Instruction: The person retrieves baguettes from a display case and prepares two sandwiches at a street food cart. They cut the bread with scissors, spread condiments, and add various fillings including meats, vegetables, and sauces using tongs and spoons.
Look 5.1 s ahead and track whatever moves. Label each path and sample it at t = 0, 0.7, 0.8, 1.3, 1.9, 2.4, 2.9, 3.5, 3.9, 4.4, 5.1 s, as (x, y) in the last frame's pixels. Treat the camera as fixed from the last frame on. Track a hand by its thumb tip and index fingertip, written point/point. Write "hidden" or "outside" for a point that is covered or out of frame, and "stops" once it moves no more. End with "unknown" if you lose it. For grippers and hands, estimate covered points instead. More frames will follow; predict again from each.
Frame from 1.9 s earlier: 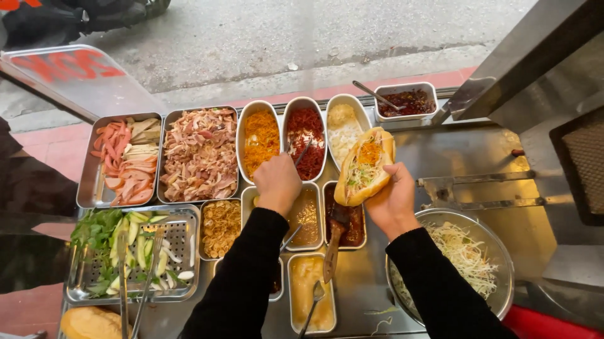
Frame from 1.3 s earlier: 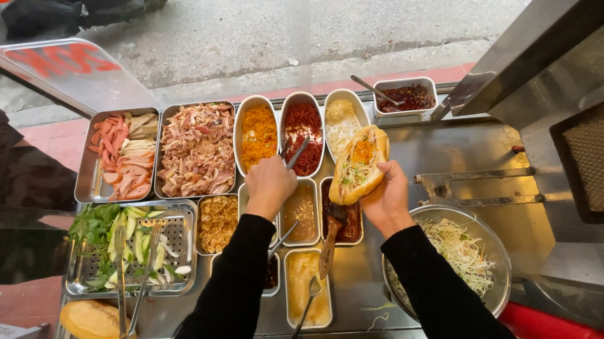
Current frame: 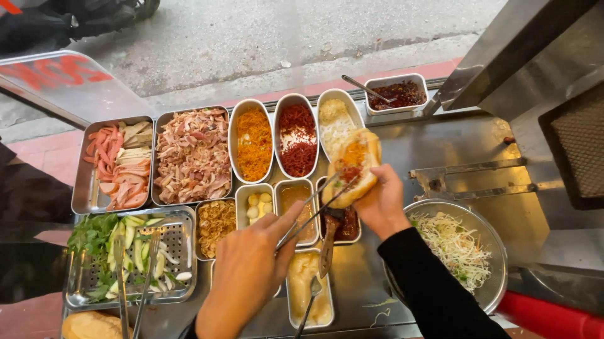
filled baguette sandwich: (352, 169) (392, 172) (391, 173) (384, 163) (366, 173) (366, 197) (374, 201) (389, 211) (383, 280) outside outside
narrow metal tongs: (310, 213) (331, 139) (330, 134) (323, 145) (323, 219) (330, 240) (349, 262) (360, 313) outside outside outside
left hand: (297, 234)/(301, 198) (324, 160)/(324, 159) (321, 155)/(324, 148) (323, 172)/(320, 148) (310, 251)/(312, 211) (316, 270)/(317, 227) (338, 299)/(332, 249) outside/(336, 313) outside outside outside
right hand: (369, 168)/(356, 148) (413, 177)/(399, 160) (412, 176)/(398, 159) (401, 159)/(389, 147) (400, 164)/(367, 153) (396, 187)/(356, 174) (400, 197)/(364, 179) (405, 207)/(377, 193) (405, 283)/(370, 253) outside outside

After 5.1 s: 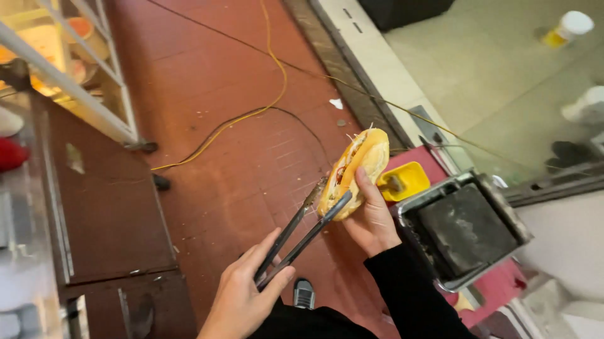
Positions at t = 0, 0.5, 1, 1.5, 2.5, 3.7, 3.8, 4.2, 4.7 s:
filled baguette sandwich: (354, 174) (196, 195) outside outside (45, 188) (434, 181) (413, 174) (378, 199) (448, 213)
narrow metal tongs: (297, 235) outside outside outside stops
slotted-tip metal tongs: outside outside outside outside (62, 272) (382, 194) (363, 187) (338, 211) (418, 218)
dark sandwich press lid: (464, 231) (464, 231) (464, 231) (464, 231) (464, 231) (464, 231) (464, 231) (482, 223) (508, 210)
left hand: (286, 271)/(276, 230) outside outside outside (62, 308)/(26, 300) (376, 198)/(375, 189) (359, 191)/(359, 183) (336, 214)/(335, 208) (414, 222)/(411, 218)
right hand: (358, 170)/(341, 162) (210, 176)/(184, 186) outside outside (37, 173)/(33, 183) (459, 197)/(448, 194) (437, 214)/(436, 223) (467, 213)/(459, 245) (546, 188)/(536, 229)

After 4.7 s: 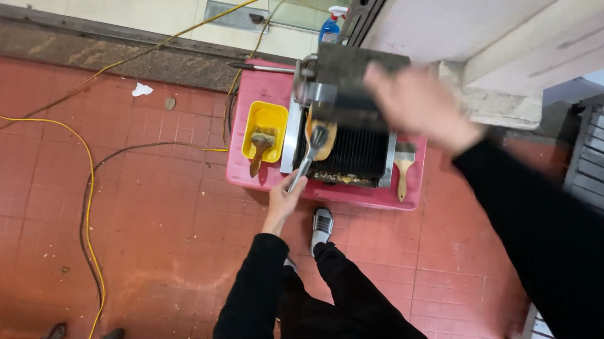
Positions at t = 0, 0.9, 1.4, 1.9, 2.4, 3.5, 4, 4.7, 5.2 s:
slotted-tip metal tongs: (305, 164) (287, 185) (237, 236) outside outside outside stops
dark sandwich press lid: (359, 85) (346, 122) (342, 123) hidden hidden hidden hidden hidden hidden
left hand: (305, 179)/(300, 172) (287, 193)/(286, 184) (234, 260)/(233, 245) outside outside outside outside outside outside
right hand: (362, 78)/(392, 123) (320, 179)/(338, 192) (315, 181)/(317, 177) outside outside outside outside outside outside

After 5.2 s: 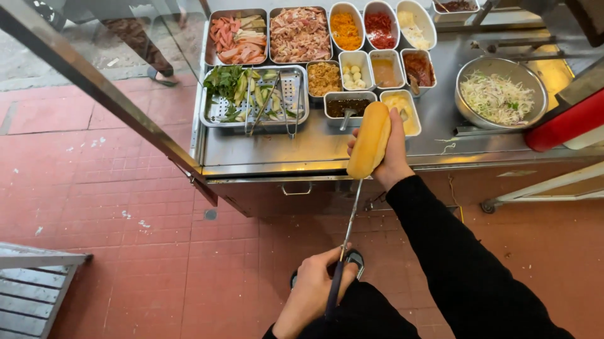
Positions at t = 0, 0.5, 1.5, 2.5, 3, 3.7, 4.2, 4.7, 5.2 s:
plain baguette: (369, 140) (353, 154) (345, 182) (373, 195) (382, 198) (375, 163) (387, 158) (438, 132) (479, 117)
black-handled scissors: (343, 254) (329, 255) (339, 231) (333, 243) (291, 167) (287, 156) stops
left hand: (351, 266)/(356, 254) (338, 264)/(342, 248) (347, 226)/(341, 241) (348, 246)/(348, 268) (284, 186)/(281, 166) (364, 194)/(363, 144) (364, 147)/(359, 137) (402, 126)/(399, 111) (380, 136)/(388, 117)
right hand: (396, 109)/(361, 125) (377, 124)/(344, 141) (367, 164)/(334, 185) (378, 175)/(369, 176) (391, 169)/(374, 184) (359, 185)/(384, 147) (410, 177)/(408, 133) (451, 138)/(445, 119) (495, 121)/(497, 103)

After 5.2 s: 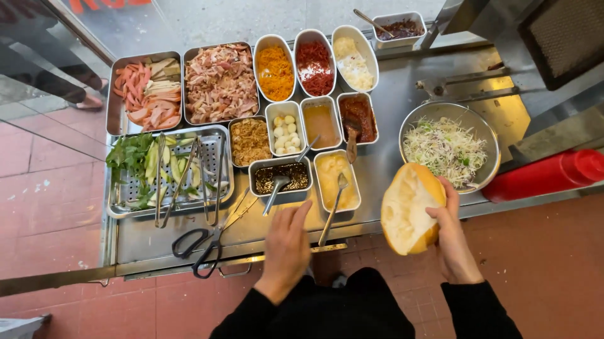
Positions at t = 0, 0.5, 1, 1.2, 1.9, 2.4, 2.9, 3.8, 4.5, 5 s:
plain baguette: (412, 208) (406, 210) (406, 207) (403, 206) (386, 199) (403, 174) (412, 184) (388, 141) (380, 119) (370, 110)
long metal butter spoon: (333, 207) (340, 195) (349, 211) (352, 211) (374, 195) (369, 246) (328, 215) (327, 210) stops
thin metal pâté spoon: (309, 149) (309, 149) (309, 149) (309, 149) (309, 149) (309, 149) (309, 149) (320, 122) (316, 150) (298, 158)
left hand: (304, 229)/(312, 205) (353, 203)/(345, 194) (352, 235)/(353, 227) (349, 231)/(355, 224) (378, 226)/(380, 222) (362, 263)/(369, 243) (318, 230)/(295, 230) (318, 132)/(322, 127) (318, 152)/(325, 146) (284, 161)/(292, 158)
right hand: (431, 212)/(436, 179) (419, 200)/(419, 175) (414, 196)/(411, 173) (412, 194)/(410, 172) (395, 182)/(395, 163) (420, 162)/(415, 141) (431, 171)/(426, 150) (404, 127)/(408, 114) (389, 101)/(392, 92) (373, 92)/(379, 82)

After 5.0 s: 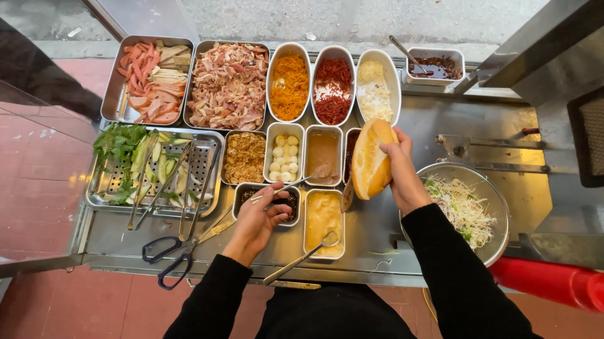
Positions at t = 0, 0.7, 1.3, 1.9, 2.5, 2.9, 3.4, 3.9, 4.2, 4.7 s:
plain baguette: (374, 159) (359, 160) (348, 185) (395, 168) (446, 211) (385, 201) (336, 187) (312, 183) (300, 188) (305, 186)
thin metal pâté spoon: (288, 186) (340, 203) (305, 148) (299, 170) (308, 183) (308, 183) (308, 183) hidden hidden hidden
metal sauce ladle spoon: (256, 222) (256, 222) hidden hidden (256, 214) (260, 211) (250, 208) (245, 207) (282, 185) (276, 205)
left hand: (271, 189)/(282, 185) (323, 239)/(336, 223) (297, 143)/(308, 152) (287, 174)/(295, 171) (254, 212)/(253, 208) (254, 240)/(260, 221) (240, 218)/(244, 210) (215, 223)/(223, 214) (263, 208)/(268, 195) (252, 252)/(252, 234)
right hand: (381, 143)/(392, 129) (376, 143)/(375, 130) (361, 184)/(360, 148) (415, 160)/(423, 141) (472, 216)/(473, 183) (405, 199)/(403, 166) (348, 178)/(352, 150) (316, 178)/(331, 149) (311, 188)/(327, 160) (320, 190)/(332, 163)

